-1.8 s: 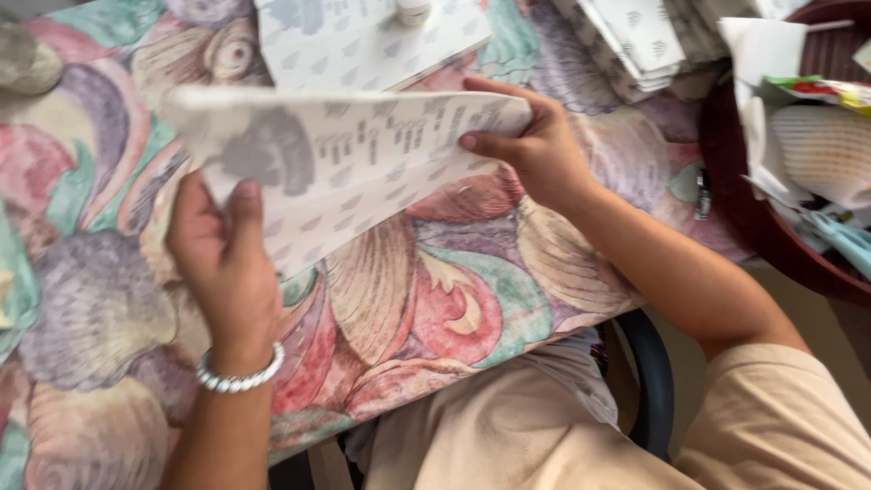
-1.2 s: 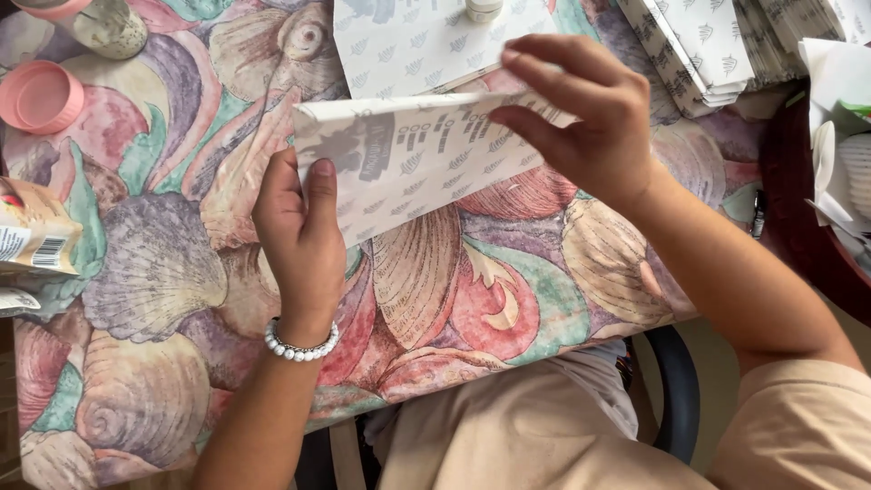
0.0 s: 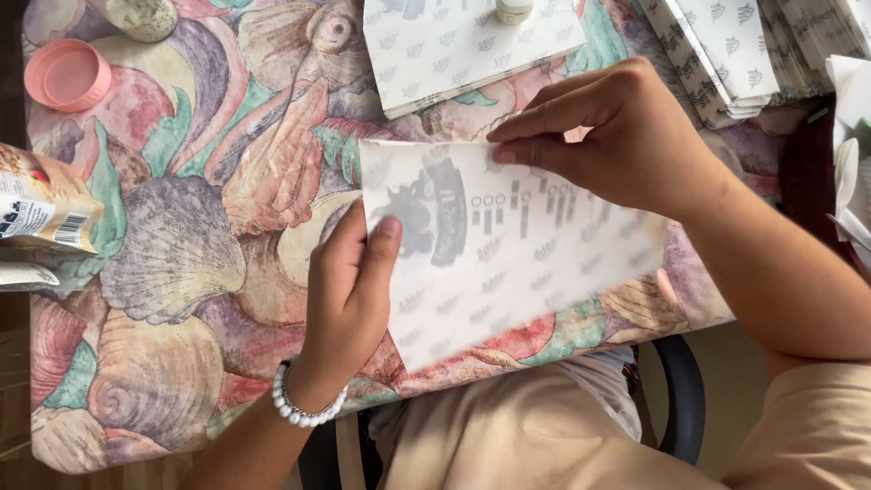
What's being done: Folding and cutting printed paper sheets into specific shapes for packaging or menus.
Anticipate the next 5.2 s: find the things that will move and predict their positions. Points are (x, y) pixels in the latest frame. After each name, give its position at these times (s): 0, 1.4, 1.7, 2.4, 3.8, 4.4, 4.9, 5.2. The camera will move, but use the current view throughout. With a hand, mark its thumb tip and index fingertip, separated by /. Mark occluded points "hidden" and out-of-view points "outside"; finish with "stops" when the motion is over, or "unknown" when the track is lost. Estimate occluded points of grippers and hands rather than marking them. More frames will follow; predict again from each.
left hand: (389, 225)/(383, 259) (406, 181)/(403, 196) (411, 181)/(426, 185) (381, 196)/(380, 197) (437, 217)/(467, 178) (440, 223)/(478, 181) (445, 226)/(481, 184) (439, 220)/(492, 176)
right hand: (495, 156)/(490, 140) (477, 179)/(485, 183) (494, 182)/(496, 190) (491, 191)/(489, 194) (589, 168)/(554, 174) (589, 181)/(531, 173) (585, 185)/(526, 180) (578, 180)/(511, 177)

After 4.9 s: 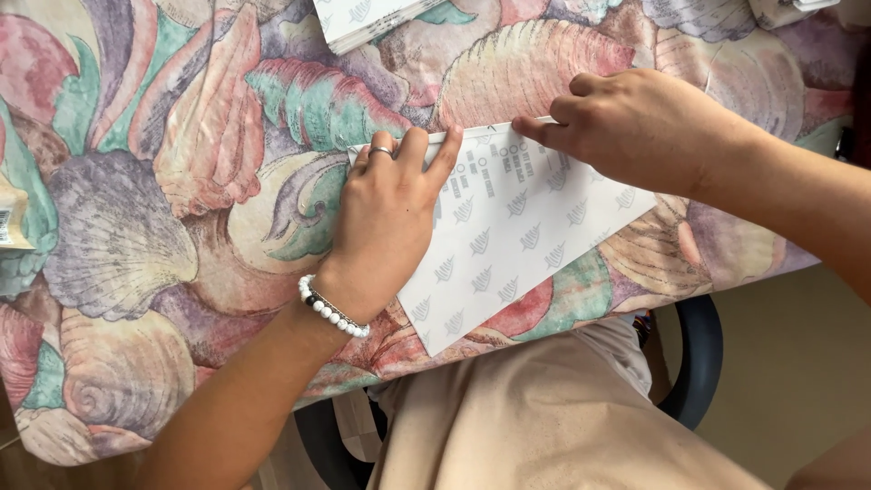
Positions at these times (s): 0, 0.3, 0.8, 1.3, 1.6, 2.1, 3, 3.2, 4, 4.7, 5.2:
printed white paper sheet: (483, 218) (484, 217) (488, 216) (493, 217) (494, 217) (499, 213) (485, 219) (483, 218) (496, 214) (503, 216) (528, 190)
left hand: (418, 186)/(457, 130) (409, 179)/(470, 119) (449, 170)/(464, 122) (454, 182)/(493, 118) (455, 179)/(494, 121) (460, 175)/(498, 117) (393, 184)/(437, 129) (399, 185)/(434, 120) (451, 155)/(490, 101) (479, 165)/(508, 117) (521, 130)/(503, 126)
right hand: (590, 120)/(516, 119) (581, 114)/(496, 117) (613, 104)/(569, 115) (600, 120)/(574, 119) (588, 123)/(577, 124) (658, 127)/(627, 118) (552, 118)/(495, 120) (646, 110)/(581, 112) (590, 114)/(566, 111) (669, 107)/(659, 114) (722, 121)/outside

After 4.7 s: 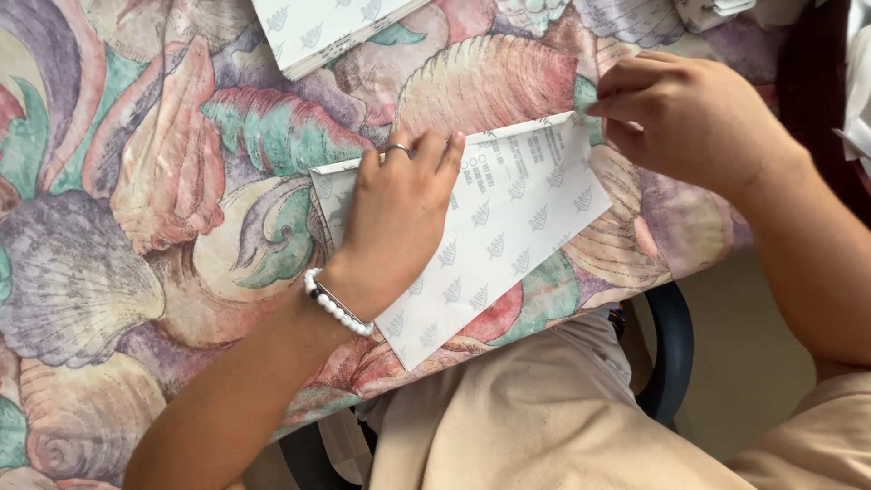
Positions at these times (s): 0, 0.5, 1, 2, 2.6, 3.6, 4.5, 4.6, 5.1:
printed white paper sheet: (463, 229) (484, 202) (531, 93) (582, 186) (504, 173) (533, 184) (529, 188) (528, 186) (538, 188)
left hand: (434, 182)/(458, 134) (472, 146)/(453, 143) (420, 153)/(407, 145) (244, 271)/(284, 107) (368, 191)/(377, 184) (396, 260)/(407, 239) (396, 260)/(422, 239) (400, 261)/(423, 240) (394, 270)/(424, 252)
right hand: (607, 114)/(599, 122) (649, 127)/(721, 0) (587, 163)/(653, 13) (573, 113)/(470, 13) (461, 288)/(453, 266) (472, 277)/(454, 260) (532, 229)/(515, 225) (557, 225)/(538, 217) (556, 228)/(561, 221)

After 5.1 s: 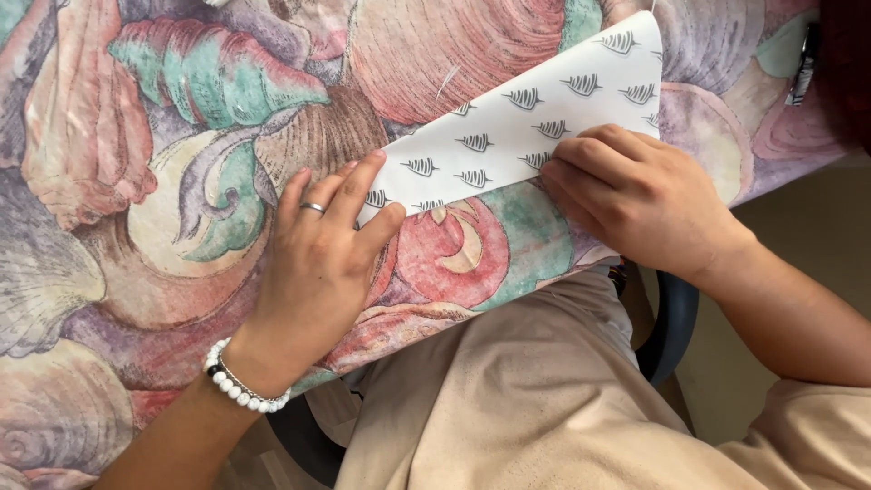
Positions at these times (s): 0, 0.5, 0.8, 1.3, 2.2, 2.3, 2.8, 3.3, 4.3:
printed white paper sheet: (524, 129) (519, 126) (519, 125) (518, 127) (493, 138) (498, 130) (519, 126) stops
left hand: (364, 234)/(396, 212) (378, 227)/(387, 249) (383, 223)/(402, 215) (389, 209)/(403, 199) (380, 220)/(391, 215) (378, 218)/(402, 206) (359, 236)/(451, 190) (395, 211)/(446, 182) (410, 206)/(433, 202)
right hand: (546, 176)/(552, 168) (489, 196)/(476, 190) (512, 188)/(495, 181) (547, 175)/(538, 170) (488, 116)/(488, 88) (558, 75)/(554, 53) (542, 174)/(556, 171) (589, 157)/(594, 154) (613, 57)/(597, 30)

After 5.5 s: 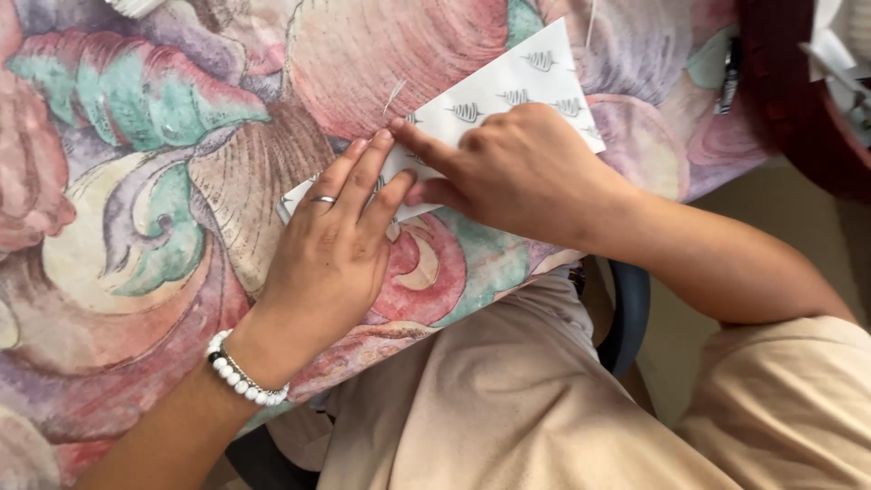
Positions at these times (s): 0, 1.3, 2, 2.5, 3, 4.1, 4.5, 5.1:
printed white paper sheet: (470, 116) (474, 95) outside outside stops
left hand: (390, 219)/(413, 173) (433, 119)/(420, 107) outside outside outside outside outside outside
right hand: (412, 193)/(398, 122) outside outside outside outside outside outside outside

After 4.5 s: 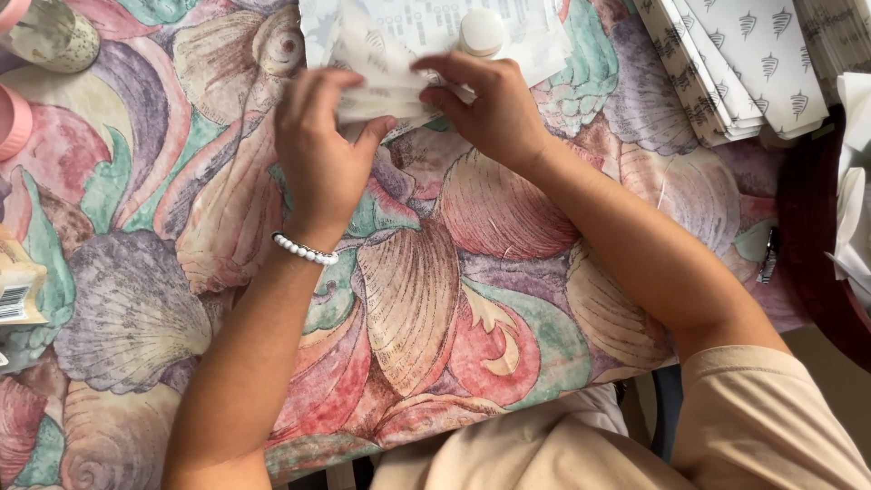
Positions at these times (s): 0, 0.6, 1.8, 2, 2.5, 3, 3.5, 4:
printed white paper sheet: (415, 57) (369, 54) (387, 154) (376, 136) (381, 112) (385, 117) (396, 138) (396, 132)
left hand: (390, 114)/(356, 80) (223, 36)/(311, 65) (288, 192)/(285, 175) (285, 173)/(283, 187) (311, 179)/(286, 141) (308, 176)/(287, 188) (296, 191)/(293, 169) (296, 200)/(299, 189)
right hand: (426, 90)/(420, 65) (408, 116)/(399, 38) (519, 137)/(555, 26) (531, 175)/(577, 52) (563, 153)/(601, 69) (541, 167)/(573, 89) (536, 172)/(576, 84) (541, 168)/(569, 91)

